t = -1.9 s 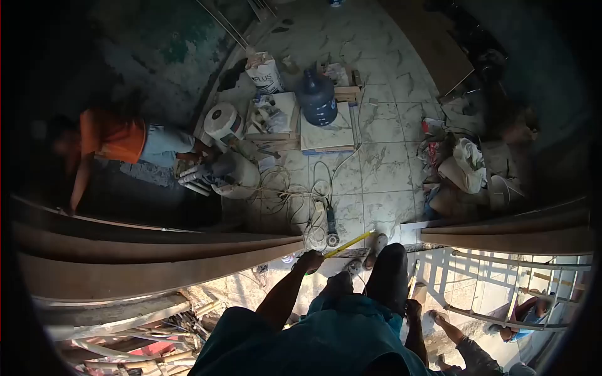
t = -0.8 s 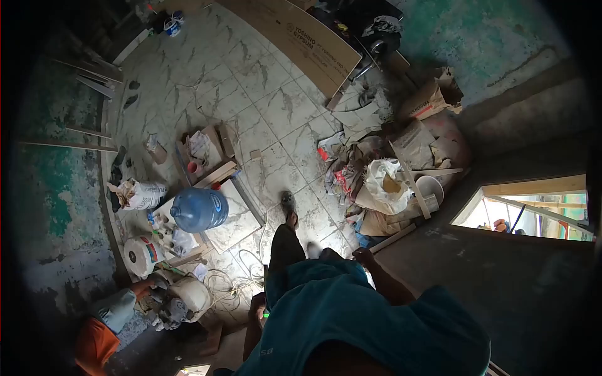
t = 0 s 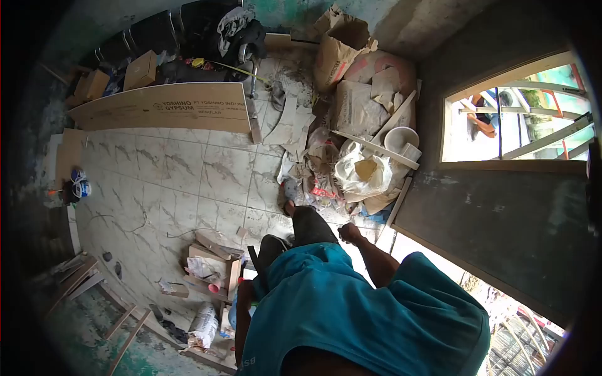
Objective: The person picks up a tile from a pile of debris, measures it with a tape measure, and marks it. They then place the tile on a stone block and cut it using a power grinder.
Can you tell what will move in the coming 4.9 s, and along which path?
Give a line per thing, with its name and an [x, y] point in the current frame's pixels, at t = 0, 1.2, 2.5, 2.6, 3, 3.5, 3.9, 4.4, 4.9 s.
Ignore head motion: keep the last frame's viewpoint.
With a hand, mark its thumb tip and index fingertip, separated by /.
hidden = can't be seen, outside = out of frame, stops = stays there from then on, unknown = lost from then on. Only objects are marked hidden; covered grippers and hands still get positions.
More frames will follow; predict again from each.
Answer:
green and black tape measure: hidden [239, 179] [265, 130] [273, 121] [268, 131] [267, 131] [267, 131] [268, 131] hidden
white tile strip with grey veins: hidden [302, 106] [302, 106] [302, 106] [302, 106] [294, 116] [293, 115] [295, 114] [320, 140]
left hand: [252, 279]/[252, 281] [242, 183]/[243, 174] [271, 135]/[270, 130] [280, 128]/[275, 120] [280, 128]/[273, 124] [280, 128]/[273, 121] [281, 127]/[272, 122] [280, 127]/[274, 124] [291, 135]/[284, 130]
right hand: [336, 229]/[339, 237] [300, 148]/[302, 150] [273, 133]/[280, 131] [274, 133]/[279, 132] [271, 135]/[277, 134] [287, 140]/[295, 142] [286, 140]/[293, 142] [290, 136]/[290, 138] [323, 164]/[323, 162]

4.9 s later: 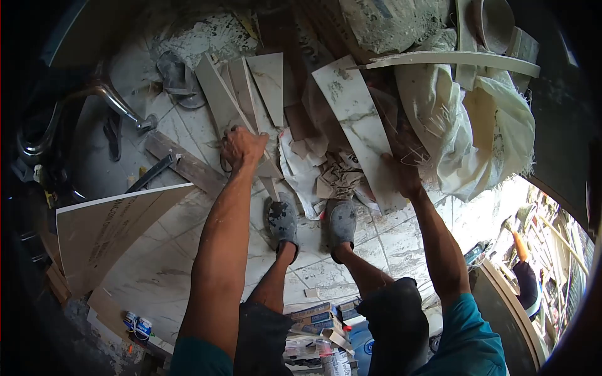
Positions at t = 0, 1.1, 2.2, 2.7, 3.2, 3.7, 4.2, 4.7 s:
green and black tape measure: hidden [270, 138] [314, 180] [283, 160] [288, 210] [261, 194] [333, 205] [310, 230]
white tile strip with grey veins: [359, 130] [381, 178] [410, 171] [374, 173] [372, 209] [370, 186] [352, 205] [361, 207]
stack of white marbled tile offcuts: [231, 105] [230, 110] [240, 127] stops
left hand: [265, 139]/[244, 137] [278, 122]/[251, 108] [394, 188]/[395, 178] [326, 174]/[352, 163] [340, 211]/[328, 204] [275, 182]/[280, 185] [335, 219]/[332, 174] [323, 230]/[330, 214]
right hand: [385, 156]/[379, 149] [390, 172]/[388, 156] [516, 151]/[471, 125] [558, 166]/[512, 129] [406, 193]/[406, 172] [370, 188]/[372, 182] [355, 198]/[352, 191] [350, 233]/[358, 228]

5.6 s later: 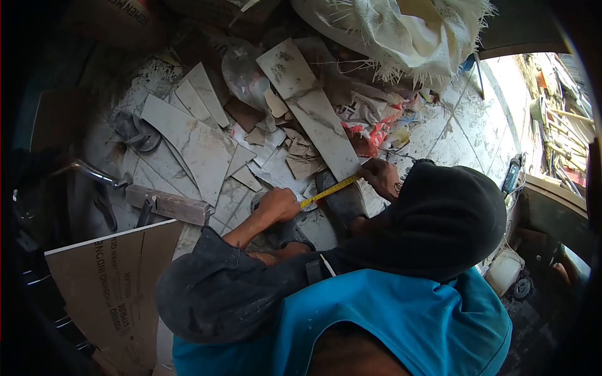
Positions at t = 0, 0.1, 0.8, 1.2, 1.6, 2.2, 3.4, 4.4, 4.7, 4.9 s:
green and black tape measure: [295, 207] [296, 207] [298, 206] [303, 205] [295, 197] [285, 188] stops
white tile strip with grey veins: [310, 105] [310, 105] [310, 107] [310, 108] [313, 108] [310, 108] [338, 109] [331, 96] stops
white tile strip with gold veins: hidden hidden hidden hidden hidden hidden [210, 72] [232, 87] [280, 118] [289, 145]
clear plastic bag: [246, 75] [246, 75] [246, 75] [246, 75] [246, 75] [246, 75] [258, 76] outside [190, 49] [190, 49]
left hand: [296, 206]/[290, 205] [296, 205]/[291, 205] [294, 205]/[289, 205] [302, 208]/[294, 198] [305, 192]/[300, 170] [232, 102]/[232, 95] [250, 98]/[228, 88] [286, 163]/[262, 128] [173, 140]/[186, 133] [193, 143]/[204, 137]
right hand: [361, 173]/[365, 171] [361, 172]/[365, 171] [360, 172]/[365, 171] [353, 178]/[358, 179] [352, 163]/[356, 154] [355, 160]/[357, 153] [371, 137]/[374, 132] [286, 122]/[275, 120] [333, 135]/[332, 126] [341, 142]/[340, 132]

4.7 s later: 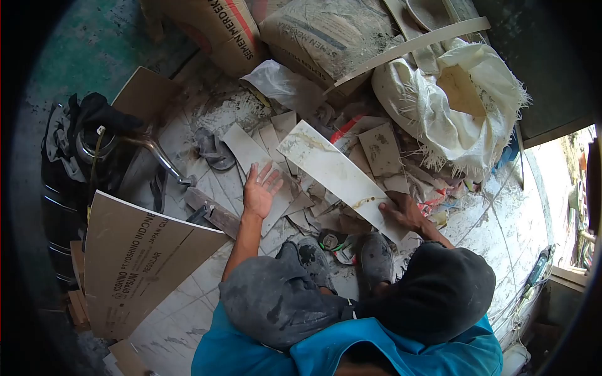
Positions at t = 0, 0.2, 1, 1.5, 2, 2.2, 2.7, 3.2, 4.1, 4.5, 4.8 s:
green and black tape measure: [330, 241] [330, 241] [330, 241] [356, 234] [391, 224] [365, 220] [361, 229] [447, 240] [441, 242] stops
white tile strip with gold veins: [344, 180] [345, 204] [338, 206] [342, 209] [347, 218] [356, 205] [356, 205] [358, 212] [357, 211] [359, 210] [348, 191]
left hand: [255, 168]/[264, 167] [269, 176]/[277, 176] [280, 230]/[273, 222] [282, 239]/[273, 227] [296, 242]/[290, 226] [343, 224]/[347, 219] [366, 231]/[363, 222] [353, 219]/[345, 189] [347, 238]/[347, 205] [347, 237]/[347, 204] [346, 223]/[333, 189]
right hand: [381, 205]/[383, 198] [387, 212]/[388, 205] [354, 217]/[349, 208] [345, 250]/[328, 243] [394, 233]/[398, 198] [368, 231]/[376, 208] [363, 246]/[362, 216] [439, 247]/[438, 234] stops

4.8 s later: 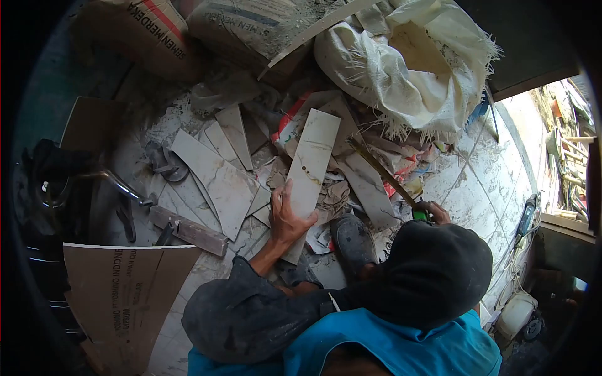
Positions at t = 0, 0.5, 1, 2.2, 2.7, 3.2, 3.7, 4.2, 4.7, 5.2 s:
green and black tape measure: [420, 214] [372, 236] [370, 237] [394, 200] [366, 194] [334, 188] [300, 181] [406, 346] hidden hidden
white tile strip with grey veins: [357, 164] [357, 164] [357, 164] [357, 164] [357, 164] [351, 159] [253, 153] [265, 163] [265, 163] hidden
white tile strip with gold veins: [307, 179] [282, 177] [284, 177] [279, 178] [259, 185] [213, 209] [202, 199] [154, 240] hidden hidden
left hand: [312, 213]/[290, 180] [281, 191]/[261, 172] [278, 217]/[281, 213] [273, 210]/[275, 207] [253, 215]/[247, 222] [222, 245]/[223, 251] [213, 242]/[208, 251] [142, 296]/[136, 295] unknown
right hand: [416, 222]/[417, 205] [375, 249]/[369, 230] [373, 248]/[367, 232] [392, 211]/[394, 196] [370, 221]/[368, 206] [382, 212]/[380, 199] [284, 174]/[288, 170] [408, 240]/[411, 236] unknown

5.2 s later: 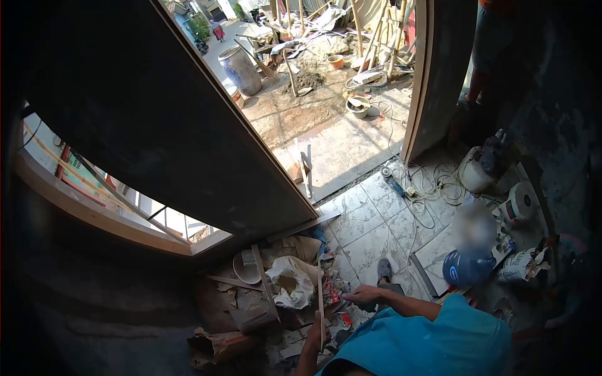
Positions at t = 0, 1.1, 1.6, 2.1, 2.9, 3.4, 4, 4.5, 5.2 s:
green and black tape measure: hidden hidden hidden hidden [420, 129] [427, 138] [431, 179] [439, 181] hidden
white tile strip with gold veins: [322, 312] [424, 184] [411, 151] [397, 121] [404, 129] [410, 139] [415, 170] [418, 171] [392, 147]
left hand: [323, 311]/[332, 321] [337, 192]/[331, 196] [340, 165]/[337, 173] [332, 142]/[332, 151] [338, 141]/[339, 150] [338, 150]/[339, 159] [326, 202]/[328, 206] [332, 192]/[333, 198] [331, 153]/[331, 159]
right hand: [344, 297]/[353, 305] [425, 191]/[432, 194] [407, 151]/[415, 157] [400, 121]/[407, 128] [407, 129]/[412, 135] [413, 137]/[418, 143] [419, 174]/[424, 181] [421, 176]/[425, 182] [395, 147]/[400, 152]

